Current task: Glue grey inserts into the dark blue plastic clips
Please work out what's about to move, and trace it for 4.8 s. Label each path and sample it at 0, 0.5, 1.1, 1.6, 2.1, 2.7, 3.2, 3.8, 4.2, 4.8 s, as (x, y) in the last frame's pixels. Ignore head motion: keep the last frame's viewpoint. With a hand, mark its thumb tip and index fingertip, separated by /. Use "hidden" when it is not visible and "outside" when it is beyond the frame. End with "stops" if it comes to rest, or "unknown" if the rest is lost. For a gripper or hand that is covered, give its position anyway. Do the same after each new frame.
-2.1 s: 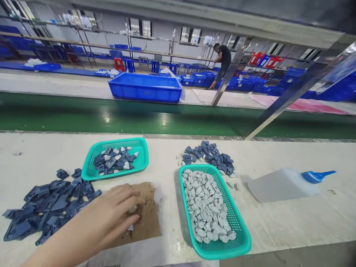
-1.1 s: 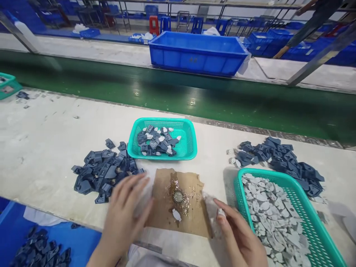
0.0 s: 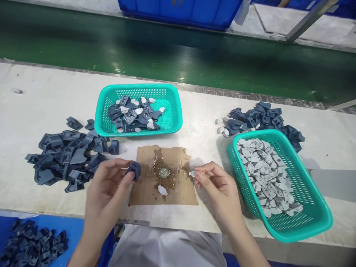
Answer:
dark blue plastic clip: (134, 171) (150, 179) (154, 177) (154, 178) (156, 182) (155, 181) (157, 183) (160, 182) (167, 197) (177, 208)
small grey insert: (192, 174) (191, 177) (177, 175) (184, 175) (185, 176) (173, 187) (168, 185) (170, 184) (180, 194) (193, 205)
left hand: (129, 172)/(128, 167) (149, 176)/(149, 167) (155, 178)/(154, 170) (149, 177)/(152, 167) (158, 184)/(152, 175) (153, 176)/(155, 173) (155, 178)/(157, 175) (159, 180)/(158, 176) (173, 204)/(170, 206) (192, 216)/(187, 222)
right hand: (196, 171)/(195, 174) (193, 177)/(191, 178) (178, 174)/(178, 181) (184, 171)/(181, 173) (185, 173)/(181, 172) (173, 187)/(172, 183) (169, 185)/(167, 182) (170, 184)/(169, 186) (179, 191)/(179, 196) (197, 206)/(201, 225)

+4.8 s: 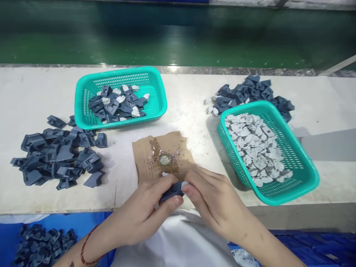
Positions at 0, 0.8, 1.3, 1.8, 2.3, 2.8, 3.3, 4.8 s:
dark blue plastic clip: (172, 191) (159, 139) (152, 109) stops
small grey insert: (185, 185) (163, 127) (153, 101) stops
dark blue plastic clip: (101, 140) (101, 140) (101, 140) (100, 143) (139, 169) (144, 170) (145, 174) (159, 189)
small grey insert: hidden hidden hidden (189, 157) (172, 159) (165, 159) (169, 160) (166, 180)
left hand: (181, 194)/(179, 201) (100, 128)/(97, 111) (102, 154)/(94, 136) (105, 145)/(104, 137) (140, 165)/(138, 162) (148, 173)/(144, 163) (146, 173)/(149, 166) (166, 189)/(165, 199)
right hand: (183, 182)/(190, 200) (256, 157)/(250, 157) unknown

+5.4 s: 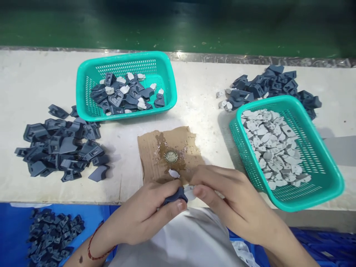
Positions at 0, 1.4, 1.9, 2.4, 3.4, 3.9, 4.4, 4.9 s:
dark blue plastic clip: hidden hidden hidden hidden (91, 163) (153, 162) (157, 163) (153, 161)
small grey insert: hidden hidden hidden (260, 136) (224, 147) (197, 151) (191, 152) (184, 154)
left hand: (187, 200)/(175, 212) (138, 143)/(147, 132) unknown

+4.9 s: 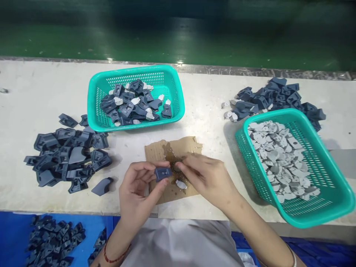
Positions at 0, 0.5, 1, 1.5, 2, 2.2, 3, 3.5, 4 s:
dark blue plastic clip: (163, 173) (163, 173) (165, 174) (170, 176) (167, 175) (170, 181) (165, 187) (167, 201) (174, 254)
small grey insert: (194, 167) (188, 168) (182, 169) (182, 172) (182, 172) (181, 175) hidden hidden hidden
left hand: (165, 175)/(157, 170) (163, 176)/(164, 170) (167, 179)/(171, 168) (166, 180)/(175, 172) (166, 180)/(179, 176) (167, 181)/(175, 176) (170, 187)/(168, 181) (173, 204)/(173, 196) (183, 251)/(184, 249)
right hand: (181, 163)/(190, 178) (186, 155)/(200, 172) (179, 159)/(194, 174) (176, 156)/(194, 171) (176, 158)/(192, 172) (177, 160)/(193, 177) (176, 164)/(193, 188) (181, 183)/(179, 207) (187, 225)/(183, 237)

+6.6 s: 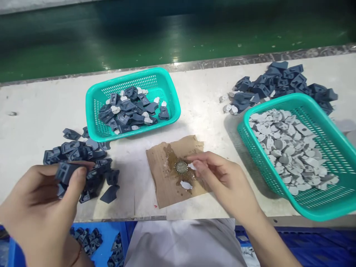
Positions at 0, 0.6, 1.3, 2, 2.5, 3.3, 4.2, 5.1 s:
dark blue plastic clip: (68, 174) (160, 182) (162, 183) (168, 179) (169, 191) (181, 208) hidden hidden
small grey insert: (192, 165) (181, 168) (182, 173) (179, 175) (183, 185) (196, 205) hidden hidden
small grey insert: hidden hidden hidden hidden hidden hidden (274, 134) (191, 166)
left hand: (90, 168)/(81, 168) (165, 185)/(165, 175) (166, 186)/(163, 178) (166, 186)/(169, 176) (175, 197)/(181, 179) (186, 215)/(194, 214) (119, 178)/(120, 159) (111, 175)/(115, 164)
right hand: (194, 161)/(187, 163) (184, 167)/(187, 174) (183, 167)/(182, 171) (179, 171)/(180, 181) (180, 182)/(182, 189) (193, 212)/(197, 214) (275, 138)/(275, 137) (190, 161)/(196, 172)

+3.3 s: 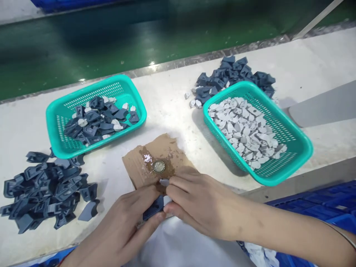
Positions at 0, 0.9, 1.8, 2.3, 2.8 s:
dark blue plastic clip: hidden hidden (75, 191) (133, 188) (128, 191)
small grey insert: hidden (229, 120) (164, 164) (158, 167) (156, 173)
left hand: (160, 212)/(168, 209) (96, 193)/(95, 173) (83, 192)/(86, 179) (131, 187)/(132, 179) (131, 191)/(135, 184)
right hand: (160, 207)/(173, 208) (229, 124)/(231, 123) (162, 159)/(170, 169) (158, 165)/(166, 173) (155, 164)/(158, 172)

